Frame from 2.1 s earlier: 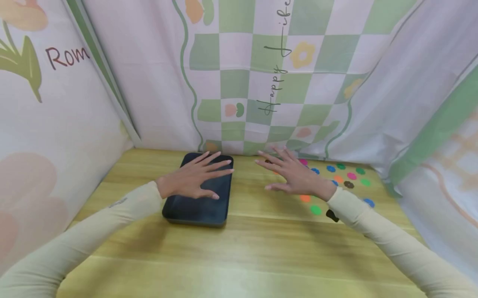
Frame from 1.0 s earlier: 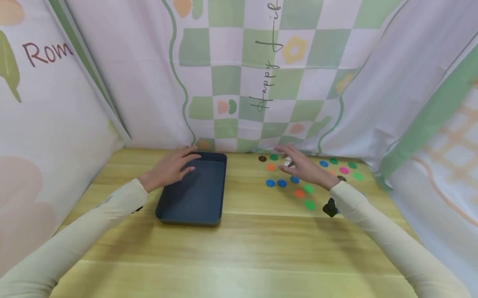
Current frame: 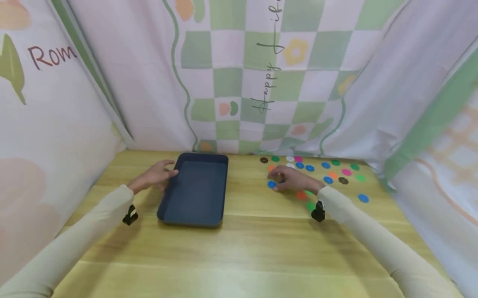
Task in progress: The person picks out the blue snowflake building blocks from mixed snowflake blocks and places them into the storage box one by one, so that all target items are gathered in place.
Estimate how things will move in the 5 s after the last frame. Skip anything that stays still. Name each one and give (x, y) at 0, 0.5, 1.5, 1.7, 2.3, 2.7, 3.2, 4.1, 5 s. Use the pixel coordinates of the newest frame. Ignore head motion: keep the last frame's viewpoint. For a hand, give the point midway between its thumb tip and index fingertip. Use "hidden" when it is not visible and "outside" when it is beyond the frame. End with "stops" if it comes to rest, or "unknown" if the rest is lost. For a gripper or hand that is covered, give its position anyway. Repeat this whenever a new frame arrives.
dark rectangular storage tray: (195, 190) (197, 190) (200, 191) (200, 192) (201, 191) (204, 193) (211, 193) stops
blue snowflake block: (271, 185) (272, 183) (245, 163) (231, 165) (211, 164) (203, 166) (200, 169) stops
left hand: (186, 166) (185, 173) (186, 172) (187, 173) (187, 173) (192, 173) (198, 174) stops
right hand: (281, 183) (280, 185) (256, 163) (245, 163) (224, 164) (216, 165) (212, 167) (248, 157) (291, 176)

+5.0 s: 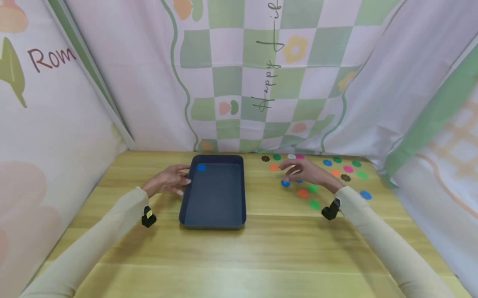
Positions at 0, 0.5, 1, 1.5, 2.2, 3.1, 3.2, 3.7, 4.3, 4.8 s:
blue snowflake block: (285, 183) (285, 183) (285, 184) (282, 183) (260, 161) (216, 166) (213, 170) (203, 176) (199, 177) (199, 176)
right hand: (293, 173) (295, 182) (295, 185) (293, 184) (274, 159) (232, 164) (227, 167) (215, 173) stops

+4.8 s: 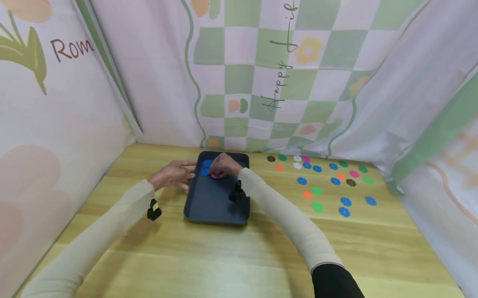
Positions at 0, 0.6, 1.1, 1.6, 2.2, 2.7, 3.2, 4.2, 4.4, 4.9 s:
blue snowflake block: (307, 166) (307, 166) (307, 166) (307, 166) (307, 166) (309, 166) (308, 167) (263, 160) (251, 161) (225, 172)
right hand: (219, 171) (224, 169) (254, 164) (290, 161) (318, 163) (318, 166) (317, 166) (276, 159) (263, 160) (236, 170)

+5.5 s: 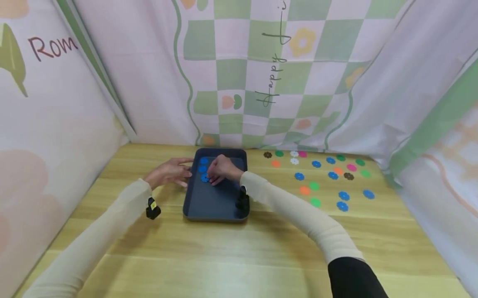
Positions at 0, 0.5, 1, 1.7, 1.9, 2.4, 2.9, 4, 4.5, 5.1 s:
blue snowflake block: (299, 176) (299, 176) (299, 176) (299, 176) (299, 176) (299, 176) (299, 176) (293, 170) (285, 168) (256, 163)
right hand: (218, 176) (215, 178) (216, 177) (246, 161) (261, 160) (294, 162) (308, 175) (303, 169) (298, 167) (270, 163)

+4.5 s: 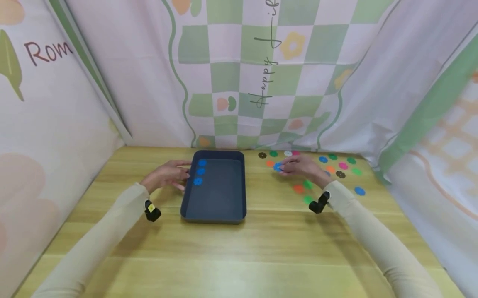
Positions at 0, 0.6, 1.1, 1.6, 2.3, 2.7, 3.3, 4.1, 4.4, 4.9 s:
blue snowflake block: (279, 167) (251, 163) (225, 174) (208, 188) (202, 192) stops
right hand: (291, 166) (264, 162) (238, 173) (222, 185) (215, 189) (217, 189) (232, 177) (270, 159) (287, 158) (309, 156)

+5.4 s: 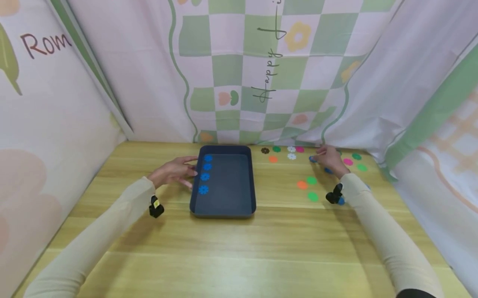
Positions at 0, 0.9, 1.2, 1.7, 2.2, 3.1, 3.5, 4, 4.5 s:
blue snowflake block: (313, 159) (309, 159) (300, 156) (277, 156) (253, 156) (217, 180) (206, 197) (203, 203) (202, 203)
right hand: (325, 155) (320, 158) (311, 155) (290, 153) (265, 155) (229, 179) (219, 192) (217, 198) (221, 187)

